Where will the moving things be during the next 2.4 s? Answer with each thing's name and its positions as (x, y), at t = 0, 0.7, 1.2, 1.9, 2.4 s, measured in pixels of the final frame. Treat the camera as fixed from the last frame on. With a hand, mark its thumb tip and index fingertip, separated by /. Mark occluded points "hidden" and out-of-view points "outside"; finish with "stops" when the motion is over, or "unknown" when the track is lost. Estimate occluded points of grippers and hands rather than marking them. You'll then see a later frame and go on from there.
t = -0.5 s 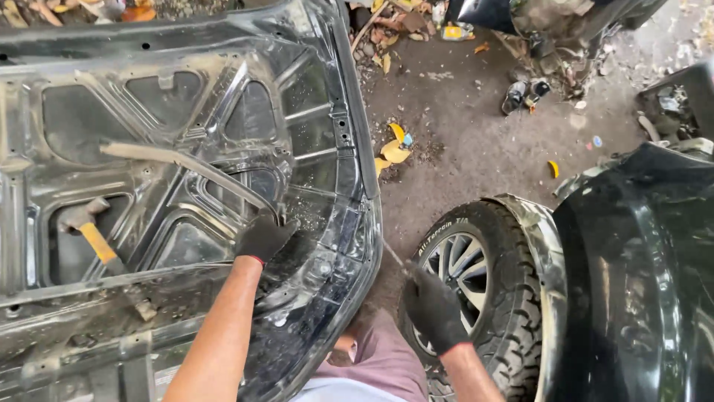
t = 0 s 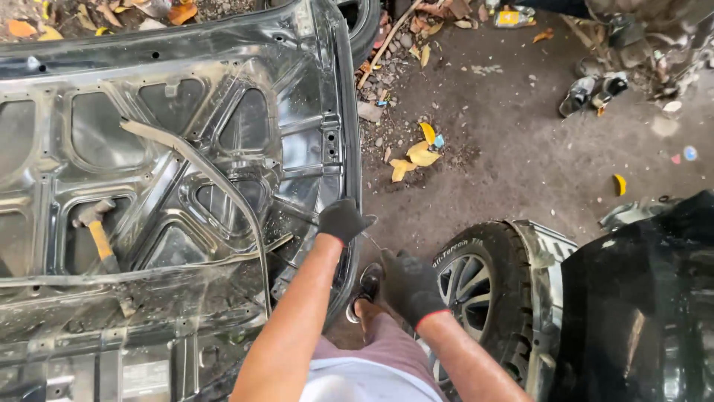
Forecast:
thin metal screwdriver: (378, 248) (395, 233) (389, 193) (406, 188) hidden
black hood edge strip: (354, 162) (382, 174) (382, 172) (396, 141) (394, 145)
left hand: (373, 220)/(352, 212) (361, 210)/(352, 202) (352, 198)/(347, 191) (347, 194)/(342, 186) (370, 213)/(365, 200)
right hand: (384, 269)/(386, 259) (398, 251)/(400, 242) (393, 208)/(395, 207) (406, 210)/(414, 193) (411, 177)/(412, 164)

